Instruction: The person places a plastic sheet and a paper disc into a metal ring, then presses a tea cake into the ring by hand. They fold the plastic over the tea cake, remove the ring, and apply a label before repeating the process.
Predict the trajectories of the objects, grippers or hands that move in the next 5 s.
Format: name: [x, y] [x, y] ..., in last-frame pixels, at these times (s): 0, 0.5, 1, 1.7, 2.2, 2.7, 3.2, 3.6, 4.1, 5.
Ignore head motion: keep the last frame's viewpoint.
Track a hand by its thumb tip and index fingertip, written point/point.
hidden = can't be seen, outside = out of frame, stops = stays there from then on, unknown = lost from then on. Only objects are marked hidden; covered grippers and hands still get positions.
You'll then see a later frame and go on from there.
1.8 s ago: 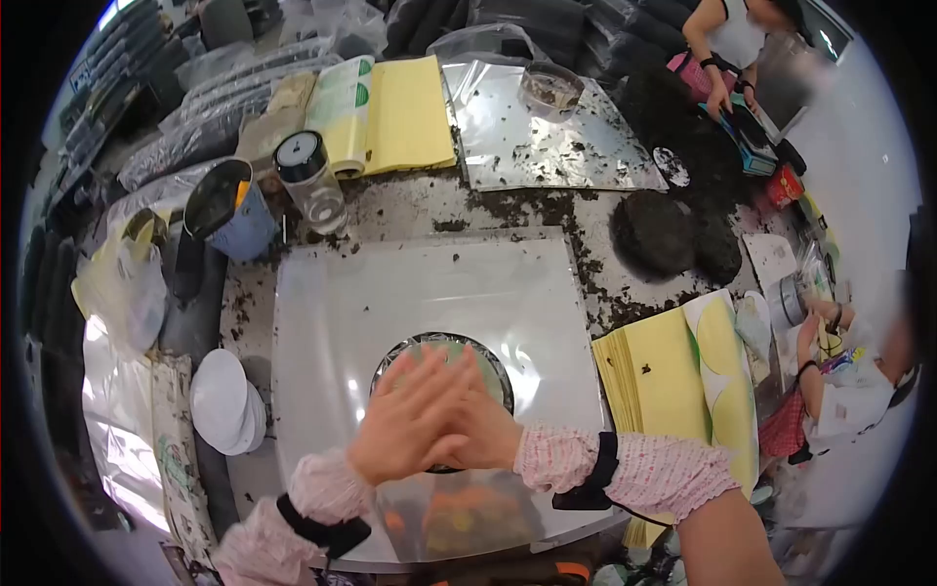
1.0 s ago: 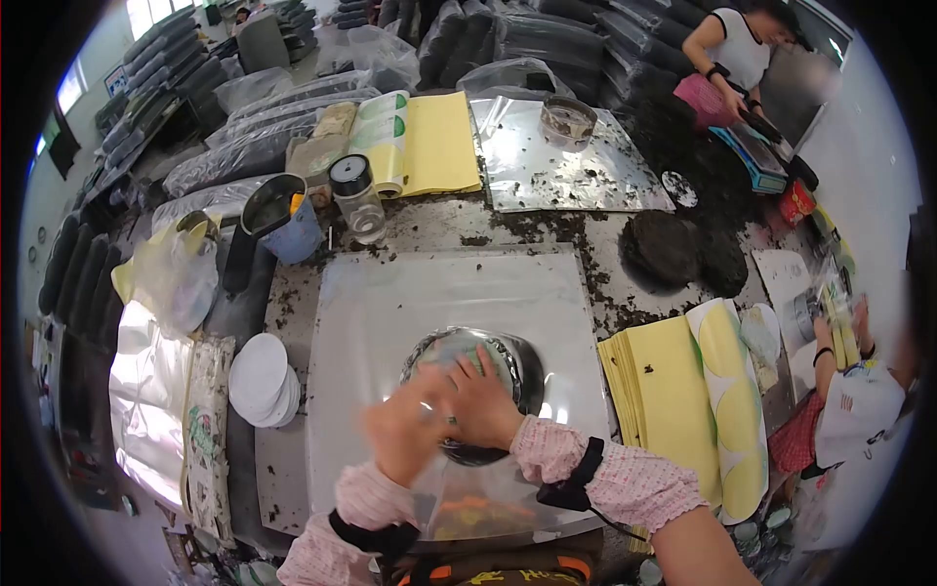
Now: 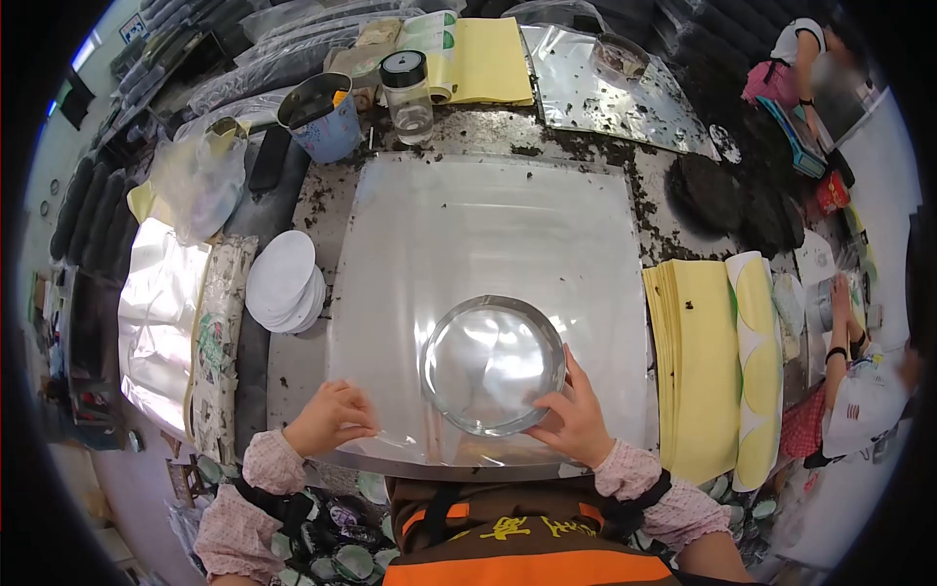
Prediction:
metal ring mold: [493, 365] [491, 400] [393, 488] [498, 287] stops
dark tea cake: [707, 190] [707, 190] [707, 190] [707, 190] [661, 186] [494, 279] [491, 296] [492, 291] [495, 284] hidden
dark tea cake: hidden hidden hidden hidden hidden [665, 184] [665, 184] [665, 184] [669, 175] [491, 257]
left hand: [368, 439]/[365, 430] [364, 449]/[363, 437] [352, 393]/[350, 385] [294, 294]/[295, 289] [286, 298]/[284, 296] [482, 335]/[484, 302] [476, 334]/[483, 249] [510, 301]/[515, 251] [503, 243]/[499, 205] [496, 311]/[527, 268]
right hand: [523, 434]/[536, 403] [532, 460]/[546, 441] [461, 497]/[436, 452] [685, 295]/[696, 264] [649, 192]/[659, 177] [511, 365]/[508, 309] [513, 285]/[508, 237] [562, 221]/[588, 188] [660, 207]/[665, 173] [451, 324]/[456, 250]

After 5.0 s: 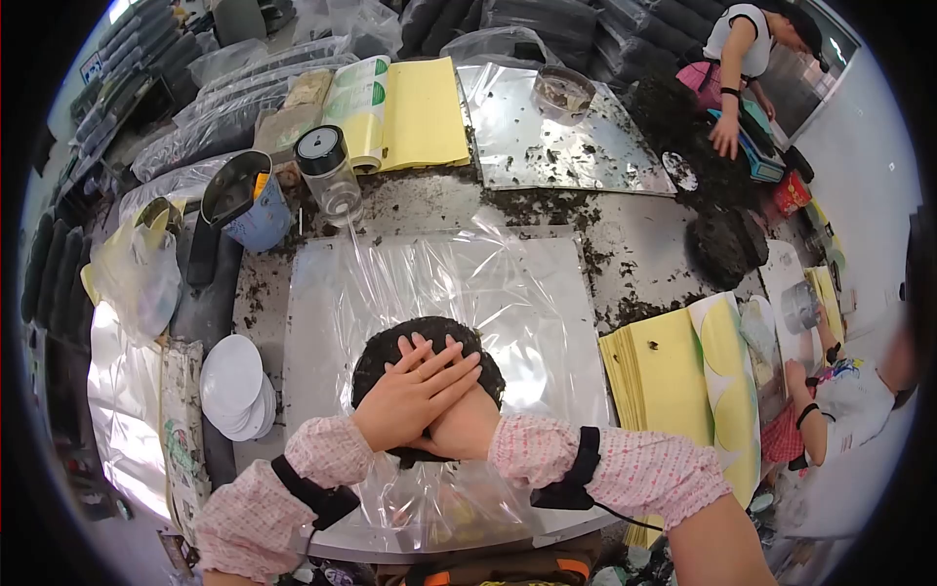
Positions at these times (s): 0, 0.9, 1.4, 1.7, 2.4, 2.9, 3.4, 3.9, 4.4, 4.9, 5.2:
clear plastic sheet: [439, 381] [439, 381] [440, 375] [433, 375] [427, 347] [422, 401] [431, 386] [399, 361] [384, 358] [408, 372] [423, 380]
dark tea cake: [427, 385] [433, 406] [433, 406] [444, 385] [459, 381] [455, 368] [455, 383] [478, 397] [480, 396] [452, 390] [447, 390]
round green label: hidden hidden hidden hidden hidden hidden hidden [754, 474] [757, 476] [474, 400] [467, 394]
left hand: [443, 423]/[470, 378] [298, 382]/[290, 376] [230, 436]/[293, 440] [426, 432]/[404, 399] [463, 397]/[413, 332] [448, 383]/[444, 361] [487, 415]/[460, 357] [484, 419]/[467, 360] [480, 418]/[471, 359] [475, 427]/[480, 384] [480, 431]/[478, 381]
right hand: [400, 440]/[393, 364] [542, 357]/[575, 315] [580, 432]/[564, 415] [500, 438]/[532, 373] [465, 400]/[449, 374] [455, 365]/[457, 356] [627, 359]/[643, 346] [672, 461]/[679, 450] [770, 487]/[770, 483] [480, 457]/[490, 380] [459, 423]/[458, 339]

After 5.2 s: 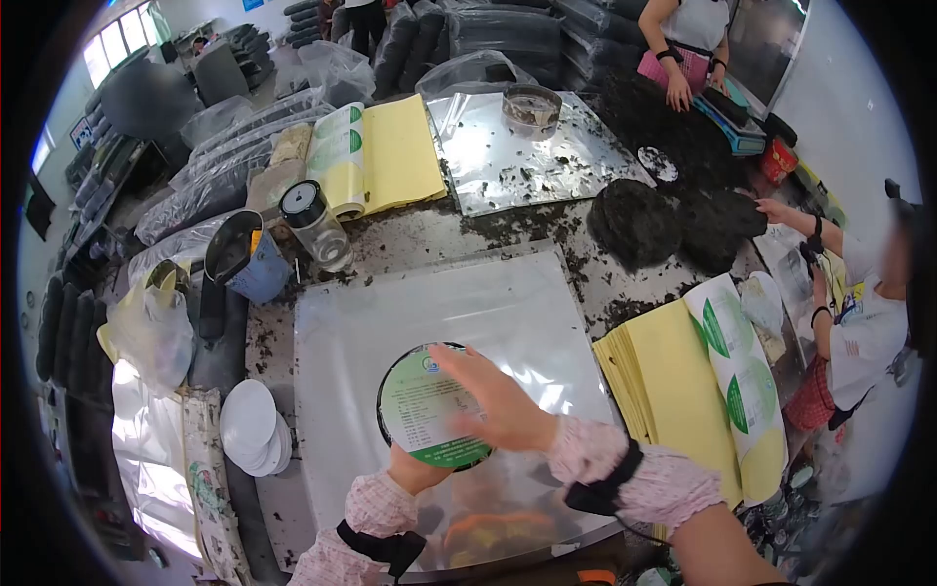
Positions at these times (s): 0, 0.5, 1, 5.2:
left hand: [476, 445]/[469, 398] [474, 429]/[464, 369] [387, 410]/[374, 385] unknown
right hand: [445, 436]/[438, 360] [418, 441]/[393, 389] [421, 451]/[404, 399] unknown

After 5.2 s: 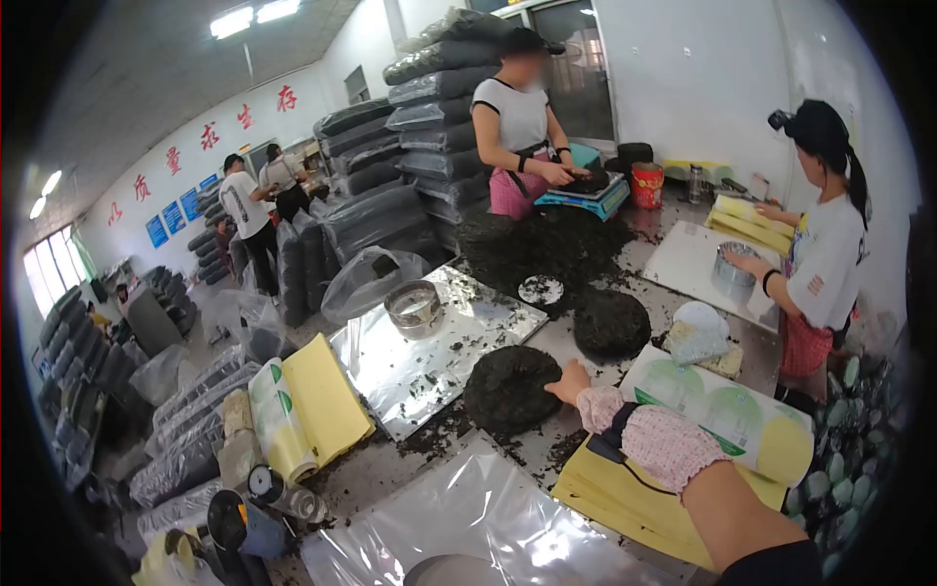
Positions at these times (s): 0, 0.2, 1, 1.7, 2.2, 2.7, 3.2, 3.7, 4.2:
dark tea cake: hidden [508, 393] [462, 531] outside outside [455, 575] outside hidden hidden
dark tea cake: hidden hidden [502, 401] [502, 401] [502, 401] [502, 401] [495, 391] outside [463, 585]

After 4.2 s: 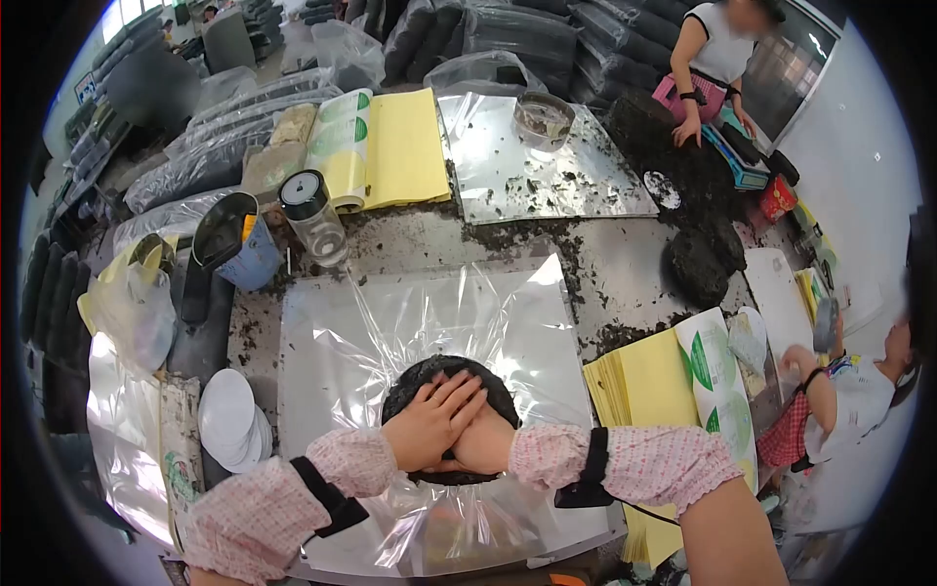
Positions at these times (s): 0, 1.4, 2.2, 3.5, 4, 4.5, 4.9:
clear plastic sheet: [439, 410] [414, 370] [442, 430] [431, 428] [439, 430] [447, 432] [451, 425]
round green label: [728, 418] [728, 418] [728, 418] [776, 421] [452, 443] [447, 430] [453, 439]
left hand: [461, 457]/[482, 396] [438, 464]/[422, 406] [446, 443]/[454, 403] [481, 465]/[468, 411] [480, 475]/[481, 441] [488, 461]/[491, 412] [439, 445]/[435, 405]
right hand: [435, 470]/[425, 411] [450, 431]/[450, 389] [470, 455]/[458, 427] [758, 423]/[758, 415] [477, 492]/[467, 411] [422, 478]/[409, 430] [421, 472]/[412, 416]

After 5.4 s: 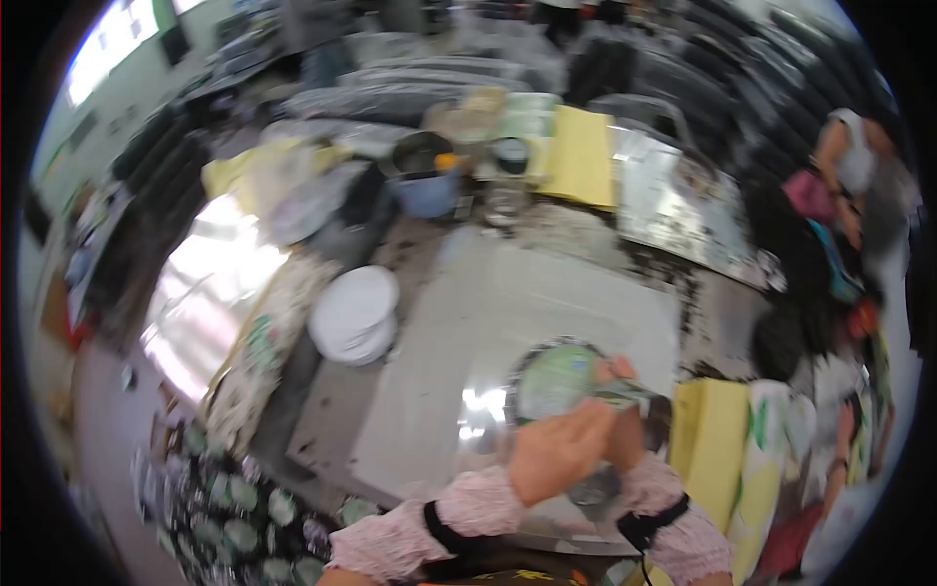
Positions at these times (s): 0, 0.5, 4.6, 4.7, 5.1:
metal ring mold: [603, 448] [529, 435] [536, 378] stops
left hand: [595, 437]/[609, 413] [474, 411]/[475, 403] unknown
right hand: [569, 422]/[591, 371] [526, 463]/[526, 434] unknown

